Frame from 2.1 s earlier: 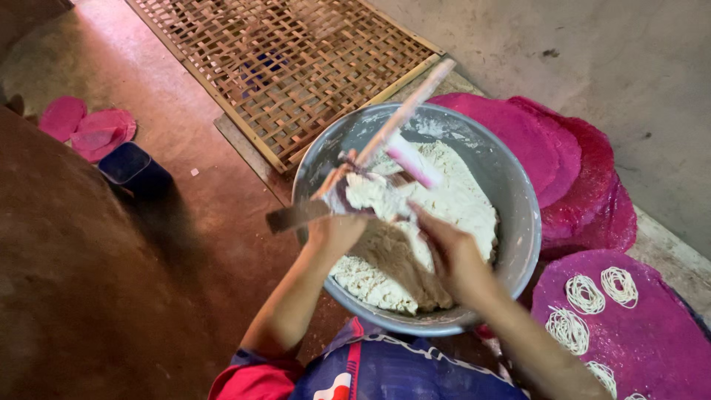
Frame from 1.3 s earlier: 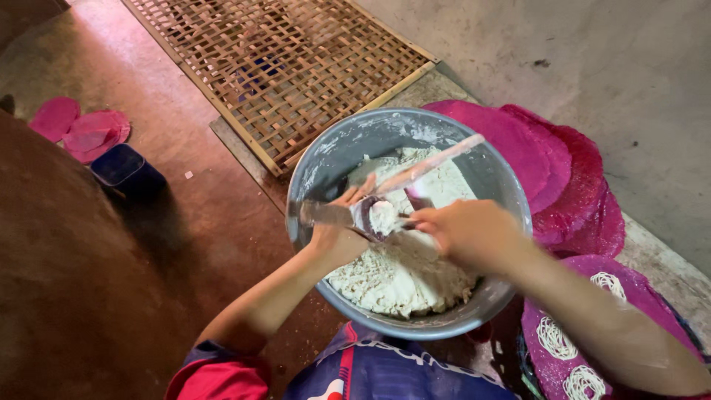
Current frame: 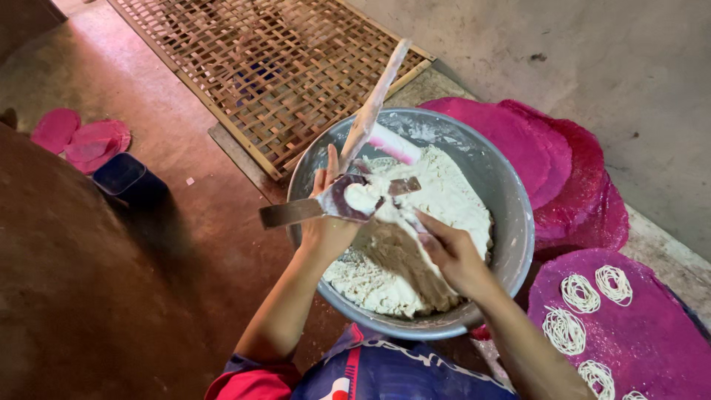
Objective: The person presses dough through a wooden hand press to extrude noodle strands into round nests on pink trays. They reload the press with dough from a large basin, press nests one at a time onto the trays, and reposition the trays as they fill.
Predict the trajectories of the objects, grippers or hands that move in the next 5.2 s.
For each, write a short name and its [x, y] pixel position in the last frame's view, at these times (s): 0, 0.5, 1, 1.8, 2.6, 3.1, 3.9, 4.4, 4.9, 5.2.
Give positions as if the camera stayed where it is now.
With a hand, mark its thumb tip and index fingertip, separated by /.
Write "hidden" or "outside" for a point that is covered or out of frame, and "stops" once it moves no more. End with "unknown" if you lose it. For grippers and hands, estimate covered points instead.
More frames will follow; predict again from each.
wooden noodle hand press: [353, 191] [369, 205] [542, 368] outside outside outside outside outside outside [684, 341]
flat metal dough knife: [411, 220] hidden hidden [373, 277] stops
round pink mesh mat: [617, 328] [617, 328] [617, 328] [604, 344] [649, 358] stops
round black woven tray: hidden hidden outside [634, 368] [634, 356] stops
left hand: [364, 204]/[332, 152] [368, 243]/[372, 216] [522, 378]/[522, 349] [543, 381]/[513, 329] [687, 332]/outside [635, 301]/[656, 319] [666, 299]/[696, 319] [629, 355]/[607, 340] [639, 250]/[674, 276] [610, 237]/[632, 262]
right hand: [420, 243]/[414, 217] [426, 243]/[424, 194] outside outside outside outside outside outside outside outside

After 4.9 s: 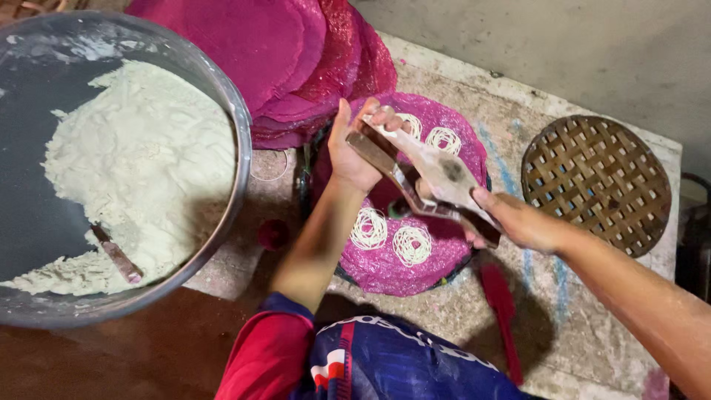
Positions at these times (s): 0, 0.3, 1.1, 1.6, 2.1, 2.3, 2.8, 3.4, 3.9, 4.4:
wooden noodle hand press: [438, 178] [416, 165] [430, 146] [470, 140] [474, 150] [475, 160] [483, 152] [494, 141] [499, 207] [498, 200]
left hand: [338, 96]/[369, 111] [326, 92]/[349, 111] [353, 84]/[388, 95] [391, 148]/[381, 119] [395, 65]/[417, 92] [398, 78]/[417, 102] [406, 75]/[422, 96] [439, 114]/[445, 136] [437, 119]/[448, 137] [434, 123]/[434, 146]
right hand: [477, 191]/[467, 236] [455, 180]/[454, 214] [463, 162]/[463, 187] [499, 164]/[487, 190] [502, 172]/[499, 195] [502, 178]/[500, 212] [507, 173]/[510, 199] [518, 164]/[515, 183] [526, 222]/[522, 257] [517, 216]/[523, 231]

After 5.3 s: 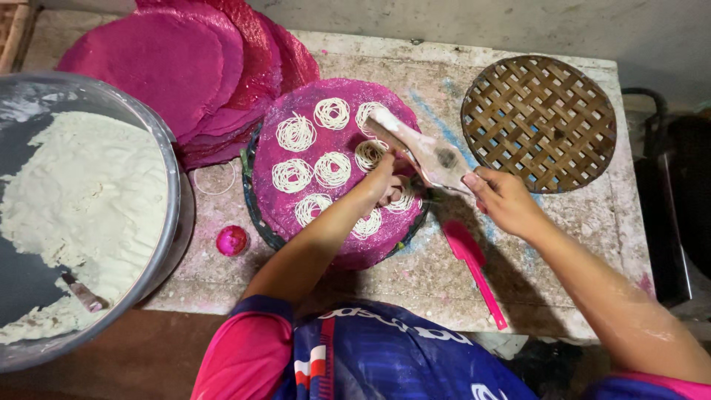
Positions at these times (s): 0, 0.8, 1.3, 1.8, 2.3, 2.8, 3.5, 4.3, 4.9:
wooden noodle hand press: [437, 160] [523, 247] stops
round pink mesh mat: [339, 173] [339, 173] [339, 173] [341, 179] [345, 175] [347, 171] [557, 136] [550, 131] [550, 131]
round pink mesh mat: [147, 69] [147, 69] [147, 69] [147, 69] [147, 69] [147, 69] [147, 69] [143, 66] [267, 112]
left hand: [398, 143]/[415, 159] [254, 241]/[245, 224] [271, 224]/[255, 213] [270, 215]/[255, 204] [266, 205]/[258, 202] [270, 185]/[271, 178] [496, 77]/[491, 57] [180, 89]/[184, 93] [318, 132]/[320, 129]
right hand: [469, 178]/[471, 192] [525, 271]/[545, 278] [429, 138]/[436, 125] [399, 125]/[404, 113] [399, 126]/[406, 116] [415, 114]/[423, 101] [669, 101]/[709, 86] [537, 167]/[544, 159] [565, 215]/[571, 207]

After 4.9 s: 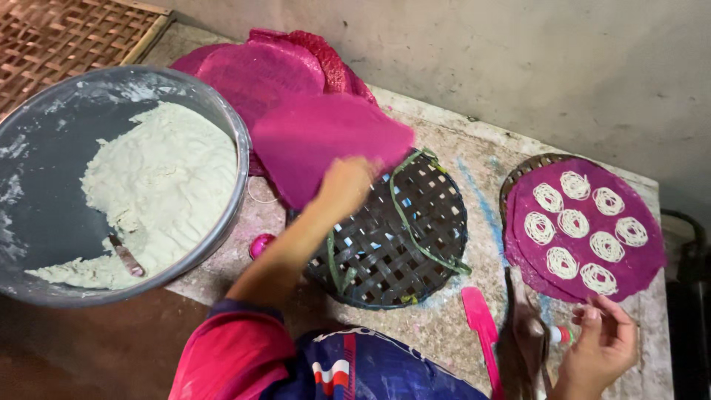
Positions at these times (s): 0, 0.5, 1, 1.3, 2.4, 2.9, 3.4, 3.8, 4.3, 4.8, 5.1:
wooden noodle hand press: [531, 331] [529, 332] [523, 303] [266, 334] [33, 200] [2, 210] [2, 201] [8, 210] [34, 190] outside outside
flat metal dough knife: [126, 256] [126, 256] [126, 256] [126, 256] [126, 256] [122, 258] [119, 261] [110, 191] [68, 175] [52, 163] [71, 205]
round pink mesh mat: [328, 144] [376, 204] [381, 213] [382, 193] stops
left hand: [372, 173]/[373, 170] [403, 285]/[415, 268] [371, 288]/[379, 245] [297, 344]/[300, 322] [46, 219]/[33, 204] [26, 214]/outside [21, 207]/outside [27, 208]/outside [56, 198]/[22, 170] [15, 174]/outside [6, 168]/outside
right hand: [590, 311]/[597, 306] [533, 345]/[564, 332] [506, 340]/[518, 345] [305, 365]/[310, 318] [119, 238]/[111, 226] [173, 240]/[176, 233] [131, 260]/[134, 260] [123, 187]/[127, 190] [110, 180]/[94, 165] [117, 197]/[88, 174] [113, 213]/[98, 193]

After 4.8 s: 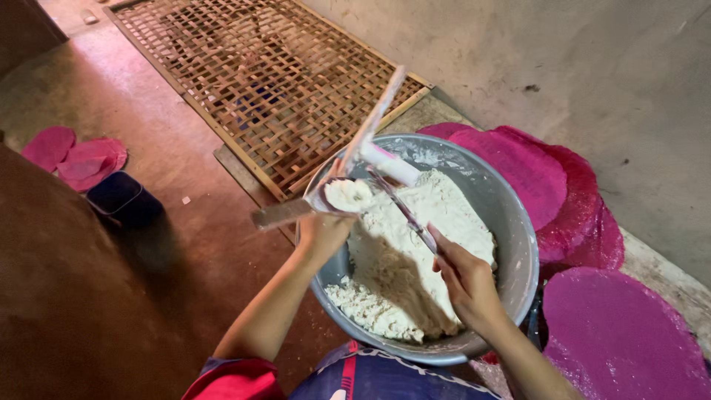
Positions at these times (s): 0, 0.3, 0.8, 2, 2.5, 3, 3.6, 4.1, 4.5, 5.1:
wooden noodle hand press: [340, 189] [345, 183] [344, 203] [355, 192] [325, 160] [559, 334] outside outside outside outside
flat metal dough knife: [409, 217] [395, 252] [423, 241] [394, 231] [390, 256] [395, 272] [401, 291] stops
round pink mesh mat: [622, 336] [622, 336] [622, 336] [622, 336] [622, 336] [622, 336] [622, 336] [607, 364] [600, 363] [617, 361]
left hand: [359, 206]/[336, 163] [359, 200]/[337, 156] [347, 204]/[323, 163] [360, 196]/[358, 169] [340, 177]/[334, 159] [513, 359]/[524, 329] outside [633, 347]/[619, 311] [573, 343]/[565, 304] outside
right hand: [439, 264]/[426, 235] [421, 273]/[410, 248] [436, 247]/[423, 238] [410, 255]/[403, 223] [411, 280]/[399, 256] [694, 347]/[684, 258] outside outside outside outside

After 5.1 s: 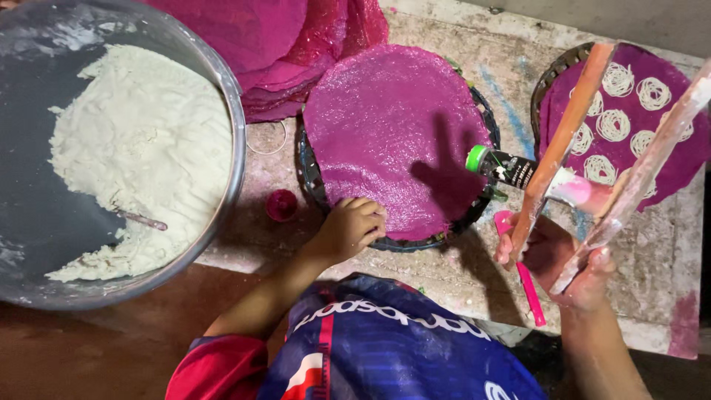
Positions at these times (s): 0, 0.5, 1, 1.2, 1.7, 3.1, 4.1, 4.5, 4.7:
wooden noodle hand press: [572, 191] [525, 178] [420, 191] [398, 173] [392, 167] [376, 124] [371, 100] [383, 95] [396, 89]
left hand: [384, 236]/[383, 229] [373, 203]/[373, 184] [305, 111]/[346, 107] [288, 100]/[316, 105] [283, 92]/[311, 102] [257, 64]/[292, 72] [280, 55]/[315, 57] [322, 99]/[334, 97] [324, 96]/[325, 72]
right hand: [607, 255]/[512, 221] [554, 226]/[484, 211] [469, 199]/[452, 237] [439, 187]/[443, 227] [430, 184]/[441, 215] [410, 134]/[422, 168] [408, 110]/[418, 134] [419, 110]/[420, 131] [429, 103]/[429, 137]

